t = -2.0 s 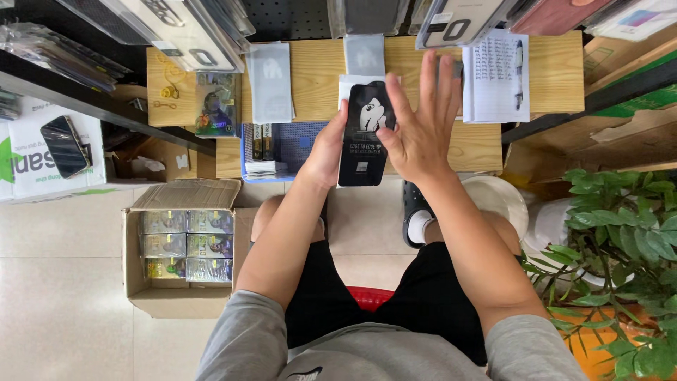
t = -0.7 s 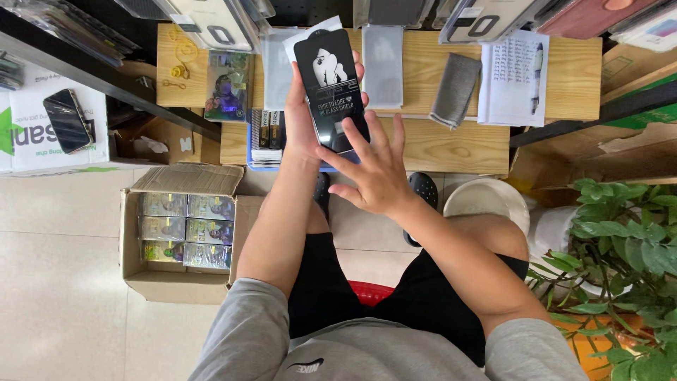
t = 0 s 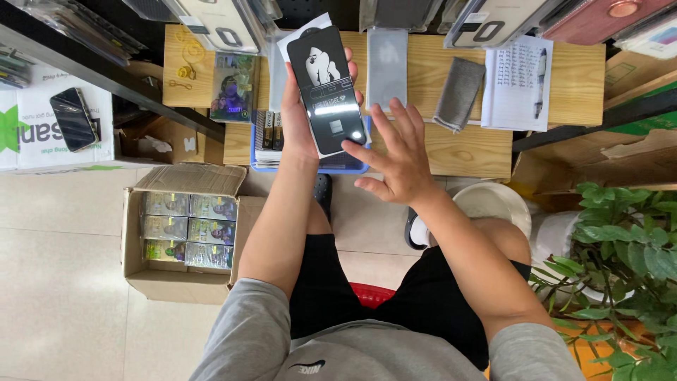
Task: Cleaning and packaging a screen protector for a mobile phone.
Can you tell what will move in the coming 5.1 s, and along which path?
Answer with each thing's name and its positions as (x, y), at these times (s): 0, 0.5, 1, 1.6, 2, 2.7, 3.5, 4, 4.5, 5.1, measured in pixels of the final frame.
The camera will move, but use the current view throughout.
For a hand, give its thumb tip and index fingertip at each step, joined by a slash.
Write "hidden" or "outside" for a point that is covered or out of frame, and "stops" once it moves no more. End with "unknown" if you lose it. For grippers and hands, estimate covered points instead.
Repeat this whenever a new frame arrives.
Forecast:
black screen protector with gorilla print: (327, 90) (332, 93) (336, 97) (390, 136) (344, 104) (335, 95) (328, 99) (336, 94) (342, 93) (338, 84)
white translucent protective sleeve: (318, 79) (322, 82) (328, 86) (383, 123) (335, 92) (324, 83) (313, 98) (321, 102) stops
left hand: (290, 61)/(337, 45) (293, 64)/(355, 54) (291, 64)/(361, 64) (369, 89)/(403, 107) (316, 69)/(342, 73) (279, 71)/(330, 44) (272, 88)/(307, 70) (278, 78)/(313, 65) (279, 78)/(320, 66) (285, 68)/(290, 59)
right hand: (359, 185)/(343, 144) (337, 190)/(327, 149) (384, 140)/(386, 140) (419, 137)/(426, 78) (371, 174)/(367, 119) (374, 142)/(376, 115) (350, 172)/(358, 132) (377, 135)/(385, 103) (386, 127)/(389, 98) (363, 154)/(374, 103)

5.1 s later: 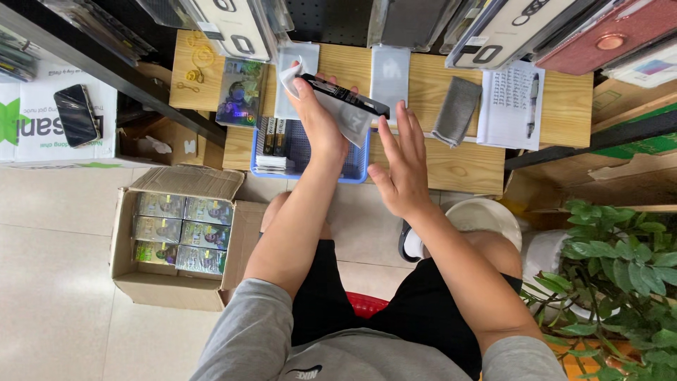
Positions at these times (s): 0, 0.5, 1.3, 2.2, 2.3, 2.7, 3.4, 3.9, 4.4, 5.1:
black screen protector with gorilla print: (345, 96) (350, 97) (400, 144) (410, 146) (431, 143) (451, 141) (459, 136) (406, 157) (371, 130) (376, 137)
white translucent protective sleeve: (330, 109) (344, 111) (403, 115) (404, 120) (390, 113) (371, 118) (390, 141) (399, 159) (363, 134) (369, 140)
gray cleaning cloth: (457, 111) (457, 111) (457, 111) (457, 111) (457, 111) (457, 111) (457, 111) (457, 111) (456, 113) (437, 124)
left hand: (296, 78)/(300, 71) (328, 72)/(332, 59) (417, 141)/(409, 81) (422, 155)/(411, 88) (409, 132)/(398, 84) (379, 98)/(389, 93) (379, 105)/(415, 121) (394, 113)/(439, 138) (342, 97)/(402, 110) (346, 104)/(410, 120)
right hand: (367, 163)/(379, 116) (370, 164)/(372, 121) (438, 147)/(417, 103) (434, 130)/(423, 98) (479, 117)/(438, 91) (511, 111)/(452, 85) (527, 105)/(490, 83) (471, 105)/(435, 89) (453, 126)/(473, 121) (448, 118)/(454, 121)

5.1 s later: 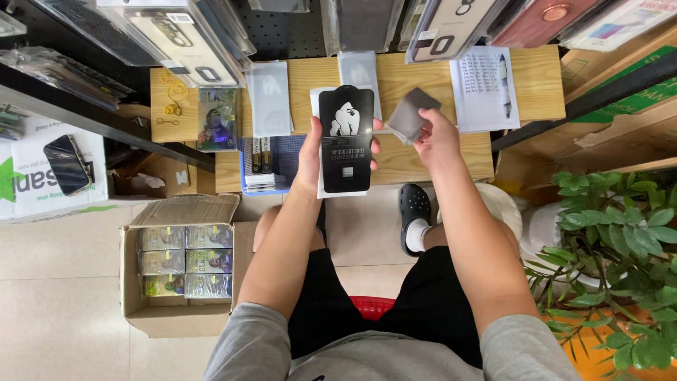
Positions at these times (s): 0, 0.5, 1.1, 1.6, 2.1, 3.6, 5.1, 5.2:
black screen protector with gorilla print: (346, 139) (359, 132) (368, 131) (363, 130) (379, 142) (377, 152) (368, 147) (362, 142)
white translucent protective sleeve: (340, 143) (350, 135) (357, 132) (350, 131) (364, 132) hidden (362, 146) (356, 141)
gray cleaning cloth: (410, 116) (420, 110) (399, 125) (385, 131) (402, 122) (388, 117) (376, 128) (359, 137)
left hand: (310, 112)/(376, 117) (337, 111)/(379, 111) (357, 114)/(368, 97) (350, 114)/(366, 94) (367, 125)/(379, 102) (373, 123)/(378, 102) (349, 127)/(373, 129) (338, 119)/(365, 124)
right hand: (420, 109)/(427, 111) (420, 103)/(436, 99) (403, 106)/(417, 96) (381, 113)/(399, 117) (404, 100)/(415, 101) (390, 101)/(401, 101) (375, 118)/(383, 120) (362, 129)/(369, 131)

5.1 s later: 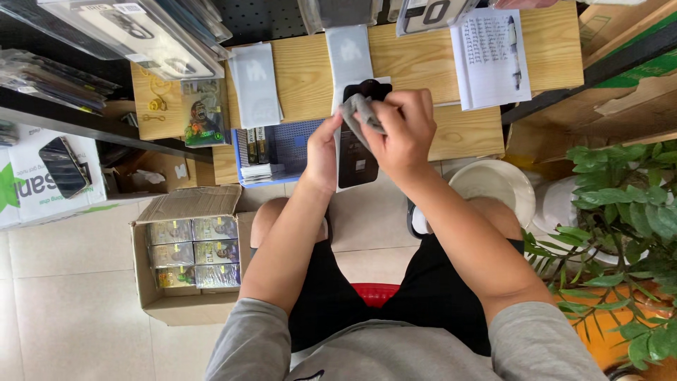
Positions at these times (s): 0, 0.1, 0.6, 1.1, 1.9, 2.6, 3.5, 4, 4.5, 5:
black screen protector with gorilla print: (362, 134) (354, 130) (306, 108) (354, 125) (349, 127) (302, 103) (354, 134) (347, 121) (292, 104) (318, 110)
white translucent protective sleeve: (354, 133) (348, 130) (299, 104) (344, 127) (340, 132) (295, 102) (340, 134) (338, 122) (282, 100) (307, 114)
gray cleaning cloth: (362, 119) (344, 130) (324, 172) (380, 83) (355, 109) (344, 162) (358, 98) (353, 119) (318, 169) (355, 136)
left hand: (339, 114)/(366, 114) (326, 106)/(356, 110) (272, 86)/(327, 76) (333, 99)/(366, 93) (322, 102)/(352, 99) (266, 83)/(314, 62) (338, 104)/(365, 86) (322, 98)/(347, 96) (253, 85)/(304, 65) (284, 90)/(335, 72)
right hand: (360, 106)/(370, 108) (348, 120)/(355, 121) (324, 172)/(330, 163) (380, 84)/(382, 75) (342, 130)/(330, 113) (357, 145)/(355, 139) (372, 111)/(359, 89) (333, 143)/(319, 124) (306, 191)/(295, 185) (362, 116)/(370, 110)

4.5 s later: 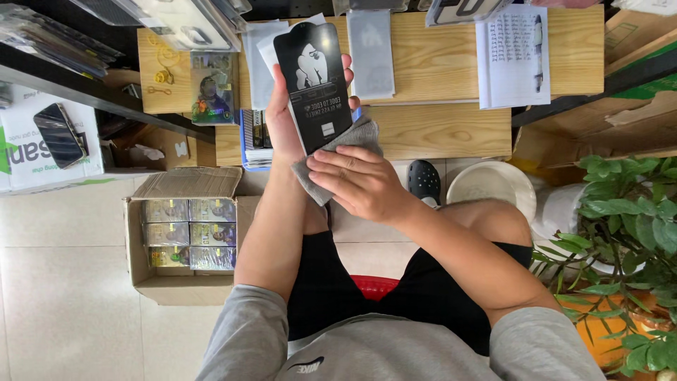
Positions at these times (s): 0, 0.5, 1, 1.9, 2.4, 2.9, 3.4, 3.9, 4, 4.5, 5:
black screen protector with gorilla print: (314, 89) (343, 98) (352, 103) (384, 123) (373, 127) (373, 122) (342, 97) (318, 86) (333, 90) (380, 124) (332, 85)
white translucent protective sleeve: (304, 84) (330, 100) (337, 108) (368, 123) (362, 128) (363, 125) (330, 101) (308, 87) (320, 96) (369, 114) (321, 91)
gray cleaning cloth: (336, 159) (377, 128) (375, 126) (410, 98) (394, 105) (375, 120) (336, 157) (344, 160) (372, 138) (390, 86) (347, 129)
left hand: (275, 65)/(331, 49) (310, 73)/(364, 58) (323, 80)/(369, 68) (387, 99)/(388, 72) (364, 98)/(381, 80) (358, 96)/(380, 100) (308, 75)/(361, 63) (283, 65)/(329, 43) (306, 68)/(344, 53) (382, 90)/(385, 67) (300, 63)/(350, 57)
right hand: (323, 182)/(311, 174) (387, 107)/(395, 101) (373, 102)/(388, 100) (420, 67)/(432, 66) (394, 85)/(398, 75) (380, 98)/(375, 90) (347, 140)/(331, 139) (338, 152)/(339, 144) (371, 121)/(375, 114) (385, 95)/(390, 67) (332, 156)/(322, 135)

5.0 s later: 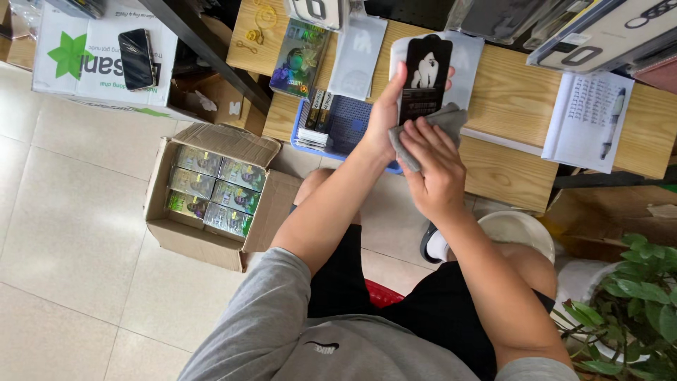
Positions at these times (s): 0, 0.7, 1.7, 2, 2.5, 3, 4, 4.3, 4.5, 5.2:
black screen protector with gorilla print: (423, 91) (423, 88) (429, 99) (437, 103) (480, 131) (497, 137) (464, 140) (442, 117) (438, 116) (445, 115)
white translucent protective sleeve: (410, 93) (410, 92) (416, 101) (420, 104) (455, 111) (452, 145) (455, 143) (433, 119) stops
gray cleaning cloth: (427, 135) (499, 129) (500, 119) (498, 115) hidden hidden hidden (496, 119) (496, 121) (522, 119)
left hand: (402, 62)/(449, 71) (402, 58)/(443, 51) (410, 67)/(453, 66) (425, 75)/(457, 71) (469, 105)/(478, 86) (457, 104)/(487, 115) (452, 88)/(502, 133) (420, 73)/(479, 99) (415, 76)/(474, 97) (434, 80)/(473, 91)
right hand: (404, 156)/(401, 134) (539, 109)/(526, 105) (514, 114)/(537, 90) (505, 88)/(525, 75) (527, 101)/(516, 72) (569, 105)/(536, 75) (556, 89)/(513, 77) (501, 113)/(532, 107) (490, 122)/(514, 111) (531, 114)/(540, 110)

